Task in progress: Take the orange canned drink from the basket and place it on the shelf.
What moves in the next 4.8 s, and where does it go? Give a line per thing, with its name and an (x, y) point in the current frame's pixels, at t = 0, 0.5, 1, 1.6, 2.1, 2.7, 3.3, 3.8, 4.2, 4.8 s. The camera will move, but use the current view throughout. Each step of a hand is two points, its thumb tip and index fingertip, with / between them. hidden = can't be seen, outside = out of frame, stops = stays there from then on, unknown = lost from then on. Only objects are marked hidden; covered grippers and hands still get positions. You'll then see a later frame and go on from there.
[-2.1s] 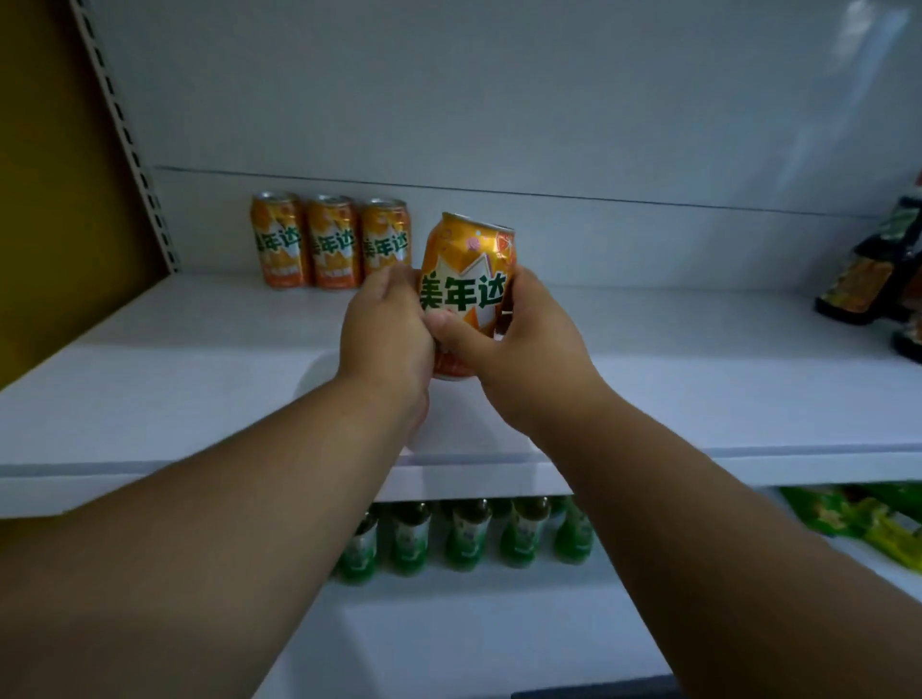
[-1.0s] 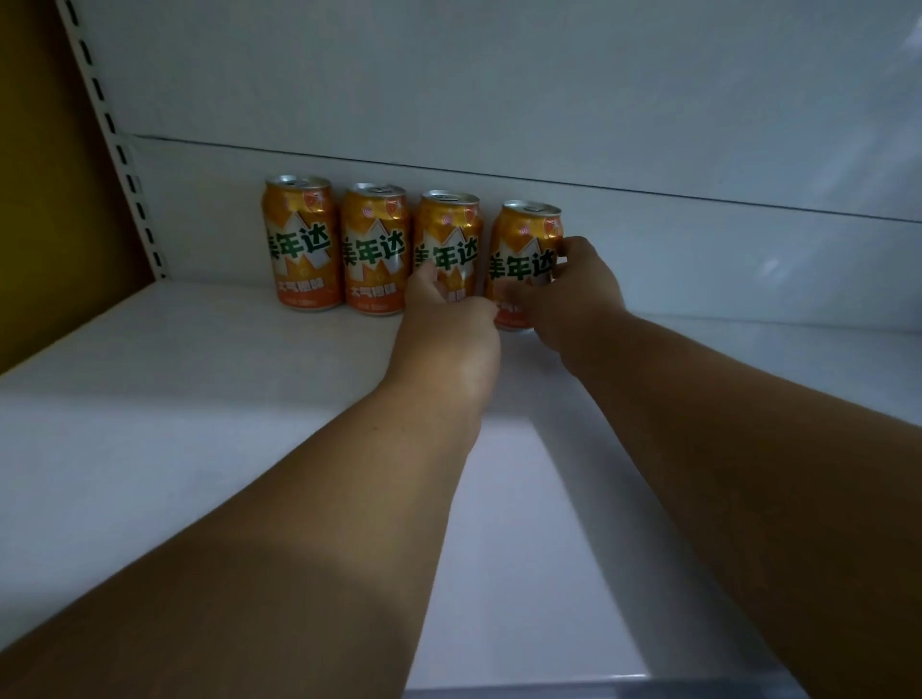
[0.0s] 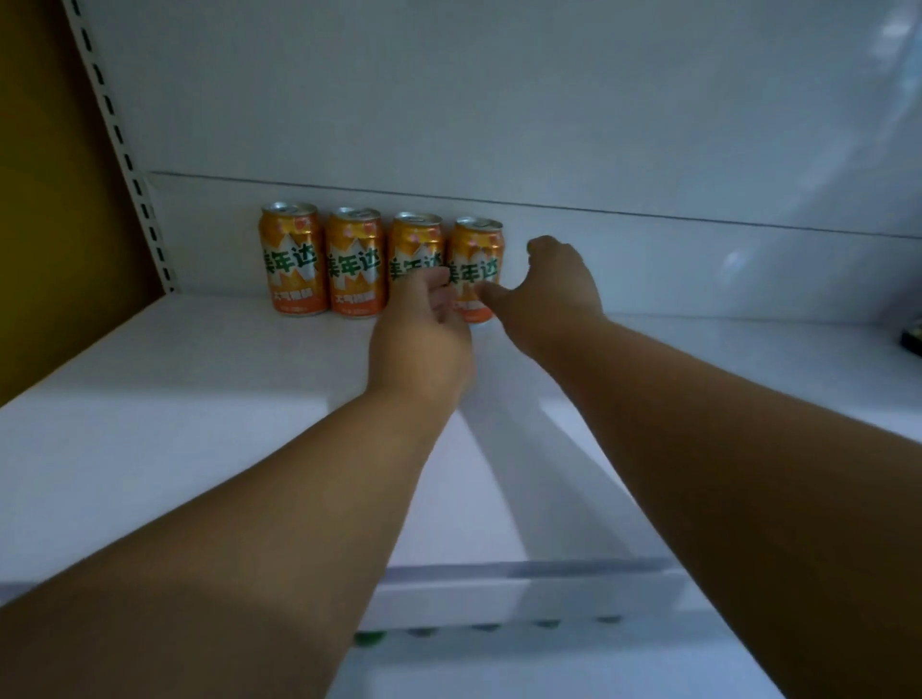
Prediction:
orange Mirinda can: hidden hidden hidden outside outside outside outside outside (643, 340) (615, 283)
left hand: (450, 303)/(446, 268) (919, 635)/outside outside outside outside outside outside outside (562, 242)/(639, 289) (513, 298)/(527, 286)
right hand: (479, 280)/(527, 248) outside outside outside outside outside outside unknown

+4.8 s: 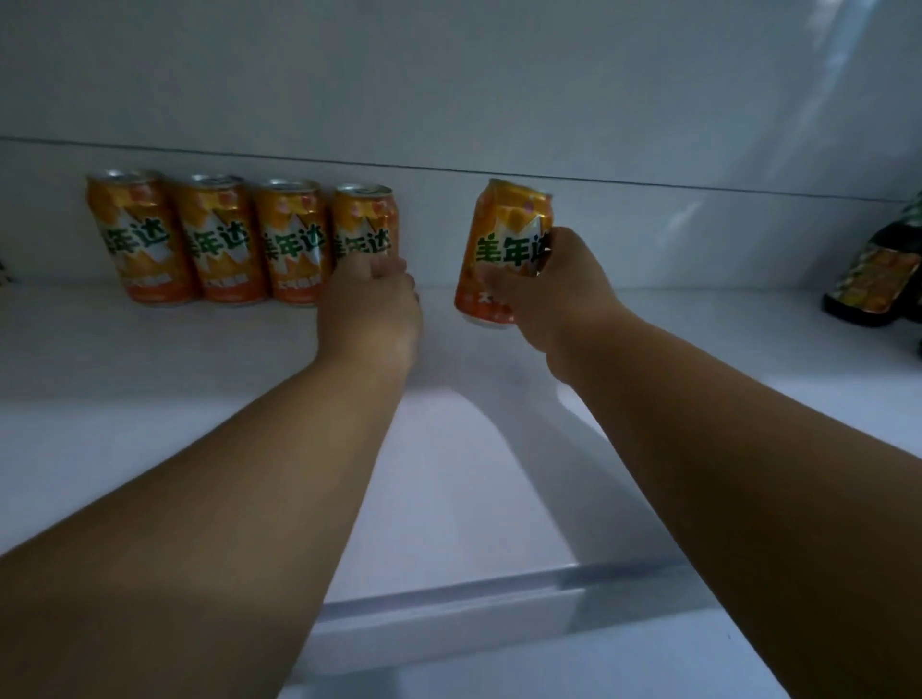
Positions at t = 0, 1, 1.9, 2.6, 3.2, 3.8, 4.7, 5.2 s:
orange Mirinda can: (503, 252) (433, 240) stops
left hand: (393, 274)/(410, 260) (415, 275)/(374, 248) (569, 284)/(595, 229) outside outside outside outside unknown
right hand: (476, 264)/(510, 246) (406, 266)/(454, 233) (558, 409)/(608, 298) outside outside outside outside unknown

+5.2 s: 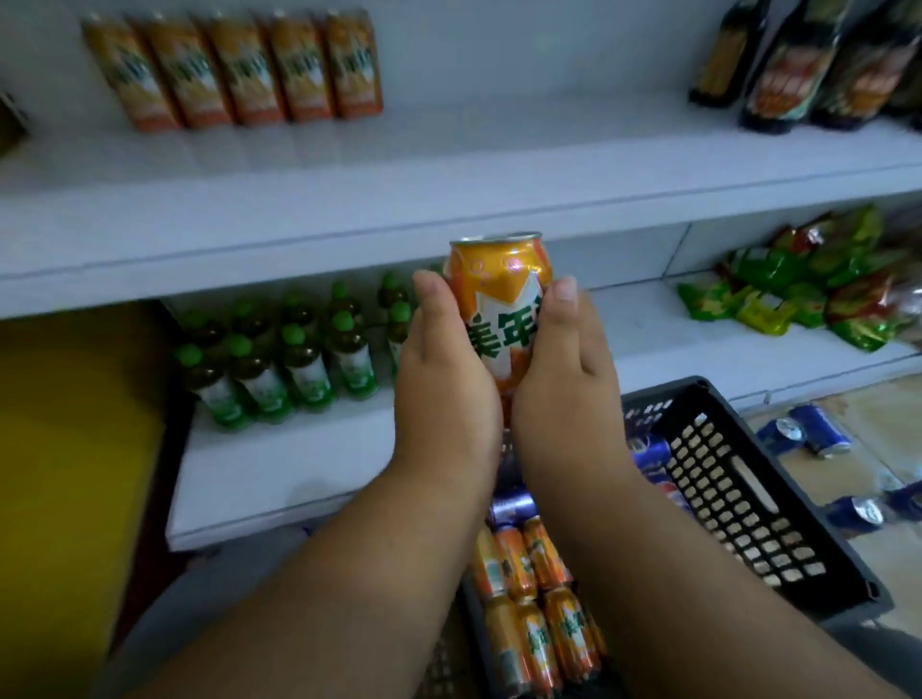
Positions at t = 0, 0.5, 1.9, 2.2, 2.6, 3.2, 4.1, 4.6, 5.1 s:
orange Mirinda can: (498, 311) (332, 43) (392, 52) (389, 48) (388, 48) outside stops
left hand: (432, 270)/(498, 287) (267, 4)/(354, 35) (380, 79)/(362, 54) (380, 77)/(357, 50) (382, 80)/(358, 53) (416, 64)/(431, 13) (645, 544)/(665, 511) (626, 587)/(621, 551) (620, 577)/(616, 540)
right hand: (563, 281)/(504, 307) (367, 17)/(347, 56) (396, 68)/(417, 53) (396, 64)/(414, 50) (400, 65)/(419, 49) (438, 71)/(456, 17) (657, 552)/(665, 513) (631, 595)/(632, 547) (621, 575)/(624, 539)

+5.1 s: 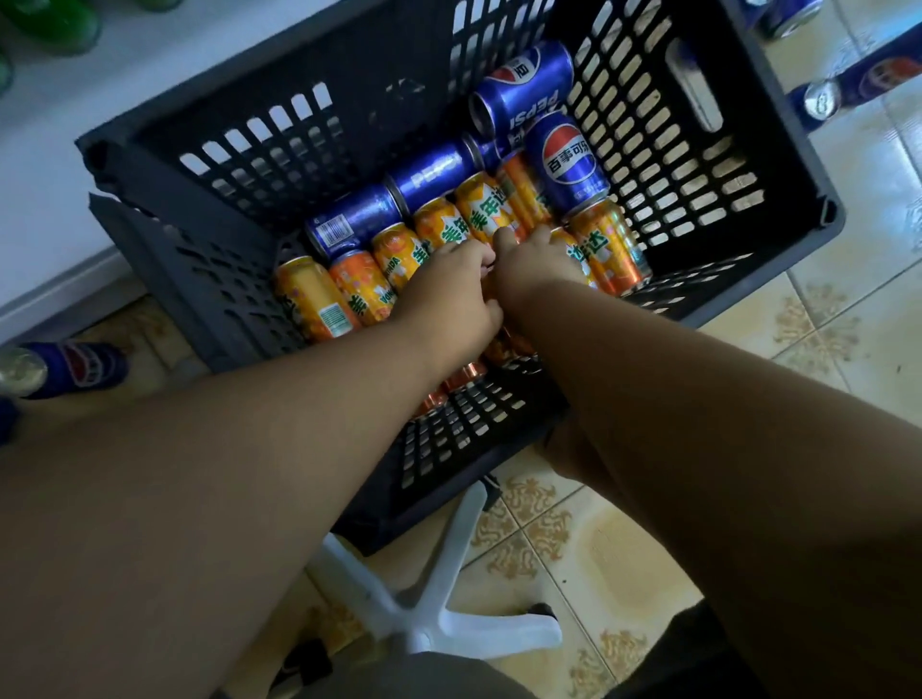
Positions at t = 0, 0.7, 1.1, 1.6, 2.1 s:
orange Mirinda can: (507, 300) (391, 205) hidden hidden hidden
left hand: (496, 298)/(491, 248) (288, 10)/(378, 136) unknown
right hand: (506, 287)/(509, 238) (332, 43)/(393, 124) unknown

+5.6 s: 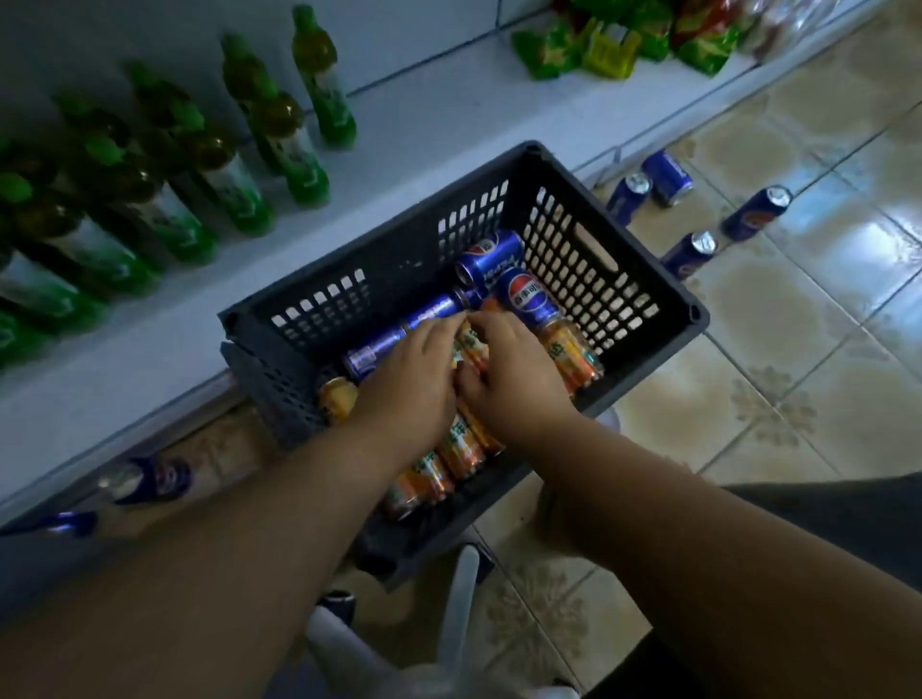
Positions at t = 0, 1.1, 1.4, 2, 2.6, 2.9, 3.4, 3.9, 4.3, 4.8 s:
orange Mirinda can: hidden (529, 361) (483, 372) outside hidden hidden outside outside outside outside
left hand: (447, 360)/(457, 307) (472, 385)/(464, 347) (442, 343)/(444, 342) outside/(118, 224) unknown
right hand: (461, 363)/(464, 317) (504, 377)/(515, 350) (468, 356)/(491, 322) outside unknown

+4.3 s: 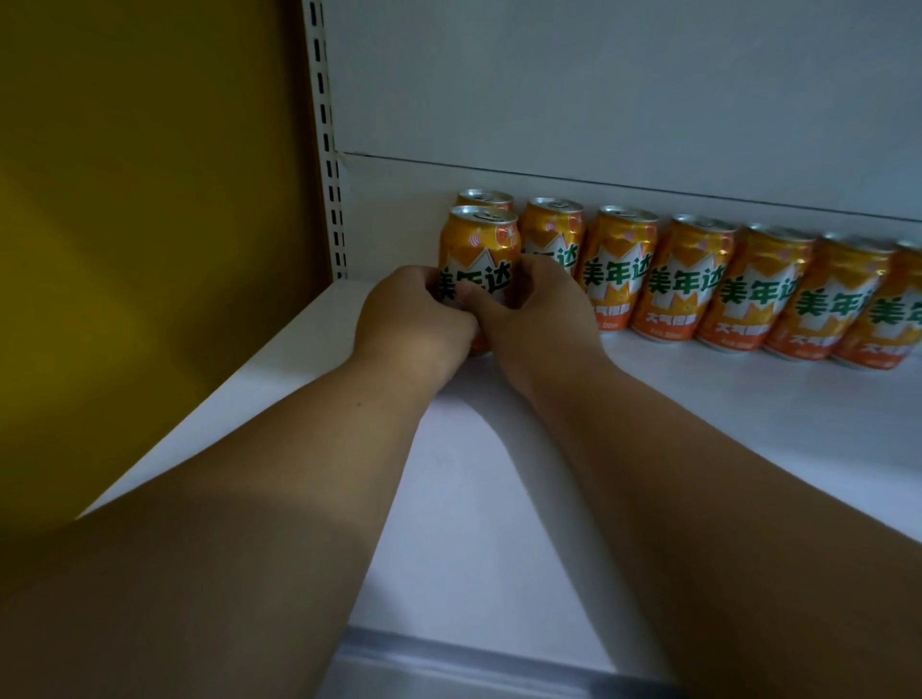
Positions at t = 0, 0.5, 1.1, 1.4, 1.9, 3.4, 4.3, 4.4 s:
left hand: (478, 318)/(475, 286) (474, 310)/(465, 279) (459, 294)/(420, 245) (566, 343)/(581, 258) unknown
right hand: (458, 285)/(488, 274) (457, 290)/(489, 271) (465, 291)/(511, 256) (597, 358)/(613, 270) unknown

